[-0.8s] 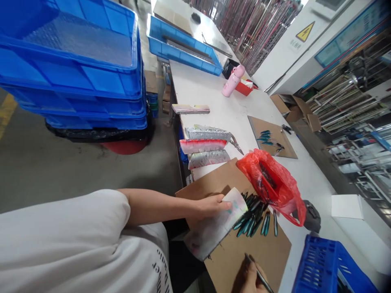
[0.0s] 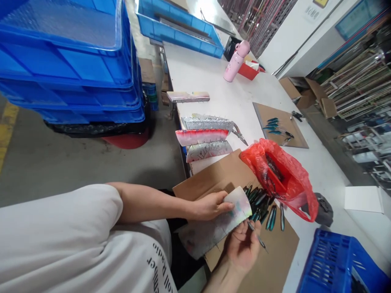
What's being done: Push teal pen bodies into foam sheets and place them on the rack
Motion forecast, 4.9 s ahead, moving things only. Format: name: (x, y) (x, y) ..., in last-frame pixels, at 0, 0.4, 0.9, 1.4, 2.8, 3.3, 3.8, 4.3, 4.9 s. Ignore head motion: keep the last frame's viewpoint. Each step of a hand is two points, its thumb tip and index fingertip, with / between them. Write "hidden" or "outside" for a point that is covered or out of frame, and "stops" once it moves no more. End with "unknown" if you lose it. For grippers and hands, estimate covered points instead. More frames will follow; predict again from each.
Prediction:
teal pen body: (257, 236) (256, 231) (256, 233) (259, 240) (264, 218) (264, 220) (263, 231) stops
teal pen body: hidden hidden hidden hidden hidden (281, 260) (266, 249) (250, 238) (251, 241)
left hand: (234, 205)/(227, 207) (234, 206)/(228, 207) (234, 207)/(228, 207) (234, 207)/(228, 207) (229, 192)/(230, 198) (230, 194)/(229, 199) (231, 200)/(228, 203) (233, 202)/(227, 204) (233, 203)/(227, 204)

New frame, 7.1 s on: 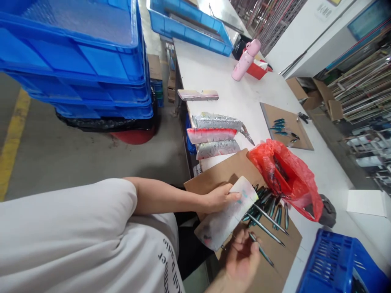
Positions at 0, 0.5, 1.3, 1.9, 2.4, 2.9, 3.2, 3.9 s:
teal pen body: (271, 220) (271, 221) (271, 221) (270, 221) (270, 222) (269, 197) (270, 200) (270, 217)
teal pen body: (267, 230) (266, 231) (266, 231) (264, 231) (265, 232) (266, 207) (267, 210) (265, 228)
teal pen body: hidden (253, 239) (253, 239) (257, 244) (259, 244) (263, 220) (263, 223) (258, 239)
left hand: (241, 196)/(238, 199) (241, 196)/(237, 197) (240, 196)/(236, 198) (241, 197)/(236, 198) (241, 197)/(236, 199) (235, 183)/(235, 190) (237, 184)/(237, 191) (240, 195)/(237, 196)

